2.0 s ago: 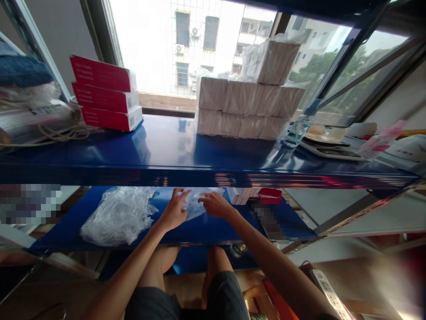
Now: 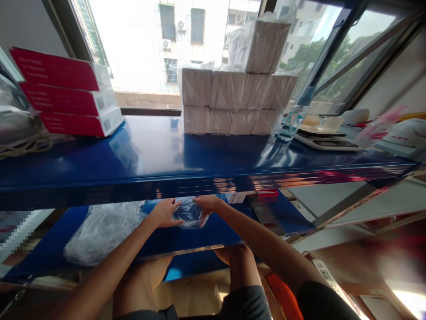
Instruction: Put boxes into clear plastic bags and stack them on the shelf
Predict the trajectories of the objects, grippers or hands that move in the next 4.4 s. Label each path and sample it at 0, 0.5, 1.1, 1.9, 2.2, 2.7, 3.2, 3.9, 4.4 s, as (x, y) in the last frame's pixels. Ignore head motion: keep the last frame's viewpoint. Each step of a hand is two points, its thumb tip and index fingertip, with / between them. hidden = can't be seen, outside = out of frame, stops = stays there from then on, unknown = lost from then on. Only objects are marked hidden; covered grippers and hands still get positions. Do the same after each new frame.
clear plastic bag: (189, 212) (192, 217) (189, 215) (183, 206) (183, 206) (183, 206) (183, 206) (183, 206) (187, 218)
bundle of white boxes: (232, 197) (232, 197) (238, 197) (188, 235) (184, 235) (187, 230) (190, 216) (189, 207) (187, 211)
left hand: (183, 222)/(183, 205) (184, 222)/(180, 209) (202, 225)/(203, 210) (175, 224)/(175, 215) (174, 244)/(169, 205) (168, 233)/(173, 211) (179, 207)/(181, 208) (178, 220)/(174, 198) (164, 218)/(162, 215)

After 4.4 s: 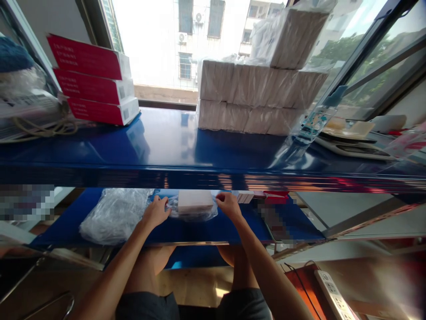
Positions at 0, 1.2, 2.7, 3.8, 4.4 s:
left hand: (170, 209)/(168, 206) (190, 194)/(195, 194) (204, 201)/(203, 199) (192, 199)/(193, 203) (183, 211)/(183, 216)
right hand: (216, 199)/(215, 200) (204, 201)/(201, 203) (199, 207)/(202, 212) (202, 194)/(202, 200) (208, 190)/(207, 195)

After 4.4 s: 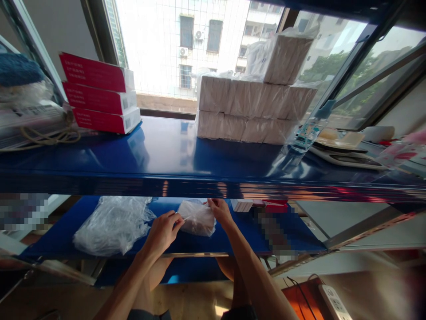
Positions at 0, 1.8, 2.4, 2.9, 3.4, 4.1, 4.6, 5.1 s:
clear plastic bag: (197, 218) (226, 282) (286, 129) outside (249, 59) (253, 56) stops
bundle of white boxes: (198, 220) (233, 305) (291, 134) (253, 0) (249, 58) (254, 57) stops
left hand: (182, 220)/(181, 225) outside/(173, 266) (282, 144)/(235, 85) (271, 48)/outside (245, 67)/(239, 45) (279, 250)/(290, 238) (199, 216)/(201, 212) (184, 217)/(188, 214)
right hand: (207, 198)/(206, 203) (264, 271)/(231, 258) unknown

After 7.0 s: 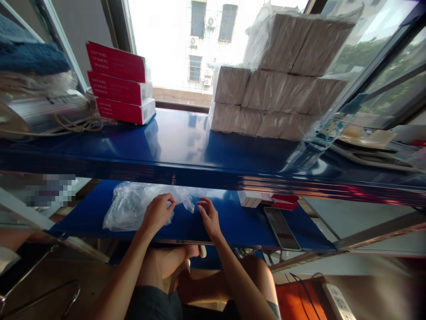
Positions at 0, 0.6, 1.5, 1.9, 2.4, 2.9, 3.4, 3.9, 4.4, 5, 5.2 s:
clear plastic bag: hidden (152, 201) (147, 199) (143, 195) (207, 203) (219, 211) (228, 211) (223, 213) (214, 214) (210, 212) (210, 214)
right hand: (199, 206)/(198, 200) (166, 209)/(170, 192) unknown

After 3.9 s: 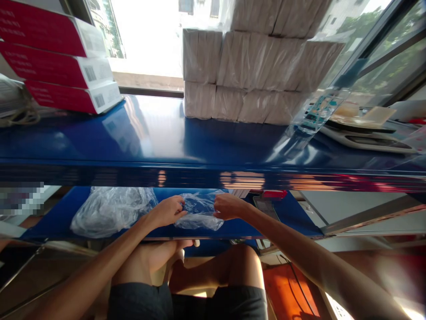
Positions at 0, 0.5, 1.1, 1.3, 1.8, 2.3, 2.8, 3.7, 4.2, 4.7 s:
clear plastic bag: (200, 211) (192, 210) (186, 209) (187, 211) (180, 204) (186, 206) (177, 220) stops
bundle of white boxes: (240, 193) (240, 193) (240, 193) (240, 193) (240, 193) (240, 193) (236, 192) (189, 229) (195, 239) (194, 232)
left hand: (187, 213)/(179, 219) (185, 228)/(194, 198) (190, 222)/(192, 203) (192, 230)/(190, 199) (189, 213)/(189, 213) (186, 206)/(187, 209) (200, 210)/(203, 204) (169, 219)/(176, 214) (170, 244)/(169, 225) (166, 224)/(164, 205)
right hand: (213, 214)/(220, 213) (203, 221)/(196, 197) (202, 211)/(195, 204) (206, 224)/(191, 198) (203, 202)/(202, 202) (216, 186)/(216, 180) (234, 186)/(241, 187) (214, 221)/(210, 203) (213, 243)/(221, 216) (225, 225)/(221, 205)

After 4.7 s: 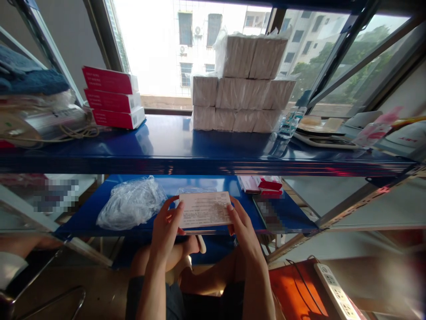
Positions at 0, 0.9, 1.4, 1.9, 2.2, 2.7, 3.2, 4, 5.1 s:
clear plastic bag: (195, 188) (195, 188) (195, 189) (194, 173) (191, 173) (195, 181) (197, 184) (195, 194) (197, 199)
bundle of white boxes: (205, 209) (198, 189) (198, 193) (198, 193) (196, 198) (199, 206) stops
left hand: (185, 204)/(180, 195) (192, 188)/(187, 180) (178, 197)/(175, 193) (180, 185)/(177, 183) (185, 180)/(185, 177) (206, 192)/(206, 185) (204, 187)/(205, 183) (197, 197)/(206, 195) (186, 203)/(180, 208)
right hand: (227, 205)/(224, 195) (206, 201)/(213, 181) (217, 198)/(221, 188) (222, 182)/(223, 193) (219, 179)/(219, 182) (201, 188)/(197, 184) (205, 189)/(205, 194) (202, 196)/(194, 190) (212, 195)/(211, 199)

